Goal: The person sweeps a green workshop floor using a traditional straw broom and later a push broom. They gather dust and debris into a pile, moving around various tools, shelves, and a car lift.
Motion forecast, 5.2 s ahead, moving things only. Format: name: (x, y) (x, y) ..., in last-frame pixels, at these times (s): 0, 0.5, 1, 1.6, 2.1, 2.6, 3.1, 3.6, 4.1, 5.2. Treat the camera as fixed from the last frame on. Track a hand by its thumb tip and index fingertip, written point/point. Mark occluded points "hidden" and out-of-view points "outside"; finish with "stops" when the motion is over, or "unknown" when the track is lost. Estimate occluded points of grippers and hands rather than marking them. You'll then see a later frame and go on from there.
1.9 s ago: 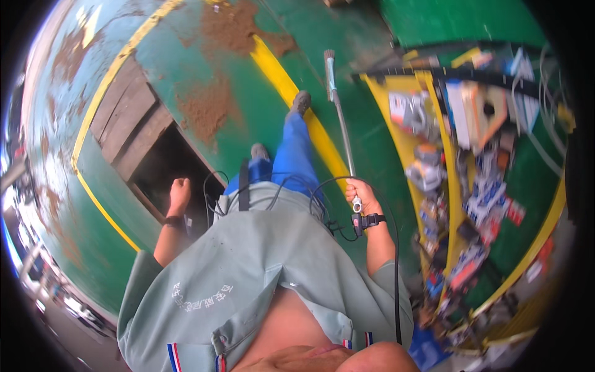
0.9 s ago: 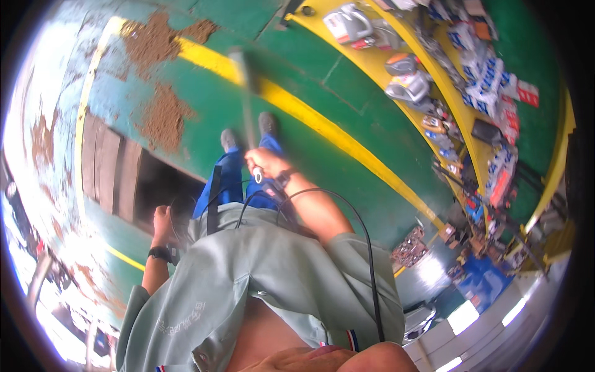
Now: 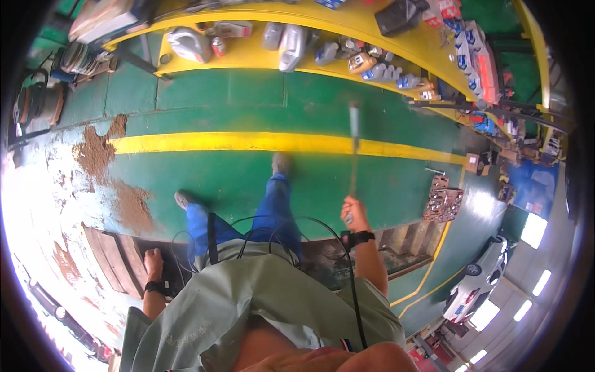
light blue push broom with metal handle: (354, 149) (396, 131) (337, 123) (276, 173) (417, 191) (359, 169) (347, 162) (380, 135) (397, 125) (392, 155)
left hand: (157, 249)/(159, 254) (181, 253)/(177, 255) (184, 244)/(181, 246) (165, 228)/(165, 232) (219, 240)/(212, 240) (242, 242)/(238, 239) (233, 221)/(225, 222) (280, 254)/(272, 259) (304, 247)/(296, 252) (281, 245)/(275, 248)
right hand: (346, 195)/(348, 199) (380, 139)/(381, 143) (313, 190)/(314, 193) (302, 232)/(310, 239) (398, 213)/(396, 219) (343, 235)/(347, 235) (373, 221)/(374, 228) (396, 182)/(396, 184) (416, 177)/(417, 184) (414, 203)/(414, 207)

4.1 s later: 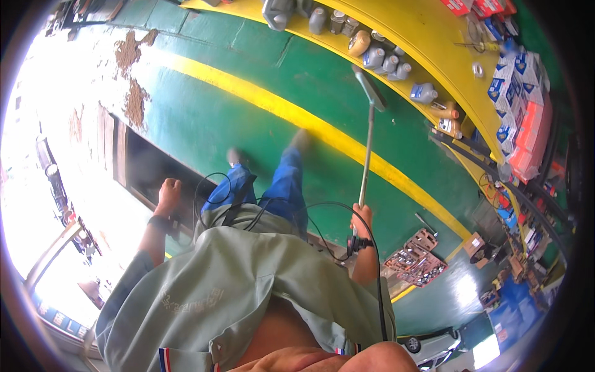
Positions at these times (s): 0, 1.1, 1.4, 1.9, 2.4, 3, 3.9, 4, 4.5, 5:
light blue push broom with metal handle: (370, 130) (327, 155) (364, 210) (278, 171) (367, 232) (316, 202) (116, 114) (120, 110) (156, 143) (84, 138)
left hand: (177, 181)/(175, 182) (174, 171)/(173, 173) (148, 185)/(148, 186) (165, 166)/(167, 164) (174, 194)/(171, 194) (173, 219)/(173, 220) (165, 237)/(170, 240) (164, 231)/(169, 234) (155, 218)/(160, 221) (133, 214)/(137, 217)
right hand: (357, 204)/(355, 212) (322, 226)/(320, 232) (340, 223)/(341, 230) (271, 235)/(274, 241) (340, 268)/(339, 274) (293, 229)/(297, 233) (142, 119)/(139, 126) (147, 121)/(144, 128) (146, 121)/(147, 119) (93, 132)/(93, 135)

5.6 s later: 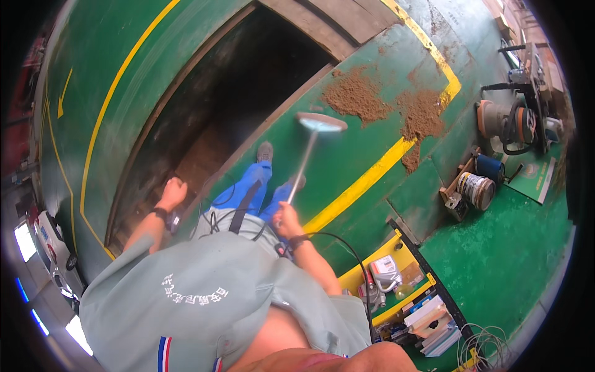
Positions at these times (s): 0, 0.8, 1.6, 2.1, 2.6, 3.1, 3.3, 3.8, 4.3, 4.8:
light blue push broom with metal handle: (310, 149) (381, 57) (403, 116) (364, 142) (447, 71) (407, 155) (391, 186) (406, 178) (471, 122) (415, 165)
left hand: (185, 184)/(181, 186) (200, 161)/(195, 164) (224, 112)/(217, 113) (210, 100)/(203, 101) (222, 120)/(216, 124) (251, 105)/(243, 106) (264, 101)/(256, 99) (283, 122)/(273, 120) (343, 126)/(331, 123) (343, 122)/(332, 121)
right hand: (281, 201)/(284, 208) (364, 87)/(362, 91) (369, 184)/(365, 193) (323, 199)/(317, 208) (431, 102)/(426, 108) (362, 212)/(358, 218) (345, 237)/(342, 244) (367, 229)/(366, 234) (454, 150)/(448, 160) (393, 235)/(389, 242)

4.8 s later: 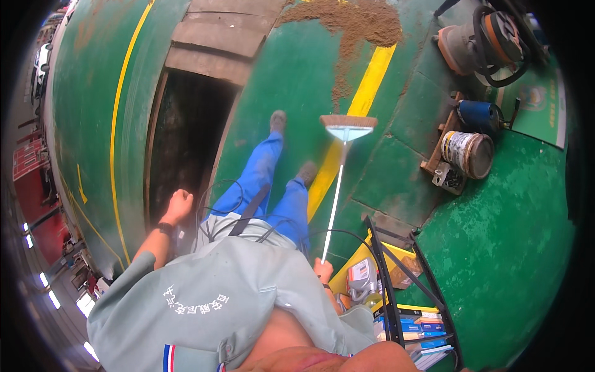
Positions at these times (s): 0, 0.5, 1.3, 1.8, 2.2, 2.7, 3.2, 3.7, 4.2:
light blue push broom with metal handle: (340, 169) (350, 54) (416, 146) (432, 132) (405, 3) (445, 90) outside (450, 36) outside
left hand: (190, 196)/(186, 196) (173, 127)/(170, 129) (223, 63)/(216, 66) (233, 62)/(223, 66) (243, 43)/(234, 45) (258, 21)/(251, 26) (248, 9)/(242, 16) (263, 6)/(254, 14) (292, 25)/(286, 36)
right hand: (318, 258)/(319, 264) (338, 101)/(338, 112) (397, 161)/(395, 167) (395, 107)/(394, 106) (392, 19)/(393, 25) (419, 84)/(422, 85) (402, 10)/(408, 16) (422, 32)/(427, 34) outside

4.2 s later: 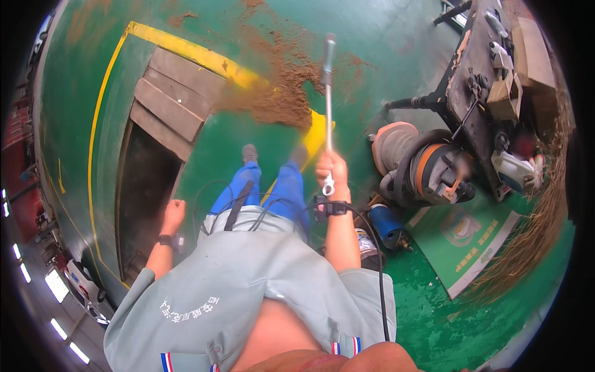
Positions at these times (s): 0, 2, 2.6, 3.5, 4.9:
light blue push broom with metal handle: (328, 102) (368, 78) (282, 36) (306, 183) (237, 37)
left hand: (182, 202)/(181, 205) (221, 254)/(223, 257) (241, 241)/(243, 245) (212, 276)/(215, 279) (218, 257)/(220, 260)
right hand: (330, 149)/(330, 156) (350, 90)/(352, 93) (328, 102)/(333, 109) (329, 250)/(337, 256) (269, 54)/(273, 59)

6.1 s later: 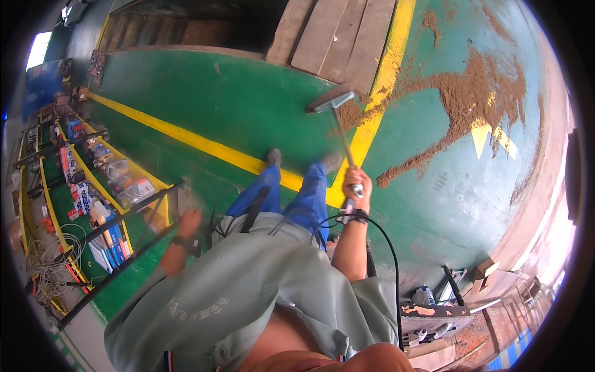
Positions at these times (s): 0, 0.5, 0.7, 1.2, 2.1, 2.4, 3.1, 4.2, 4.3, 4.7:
light blue push broom with metal handle: (340, 127) (392, 157) (374, 173) (293, 174) (411, 243) (368, 248) (476, 145) (506, 167) (508, 164) (478, 182)
left hand: (198, 211)/(196, 212) (200, 177)/(199, 179) (199, 185)/(197, 192) (199, 180)/(197, 184) (265, 148)/(257, 149) (311, 127)/(299, 128) (364, 61)/(352, 62) (410, 93)/(398, 89) (414, 95)/(404, 92) (445, 109)/(435, 108)
right hand: (358, 165)/(358, 169) (378, 182)/(380, 189) (355, 215)/(355, 222) (322, 204)/(323, 208) (373, 268)/(370, 271) (355, 262)/(356, 270) (463, 179)/(462, 180) (488, 195)/(486, 201) (483, 199)/(481, 204) (452, 240)/(441, 249)

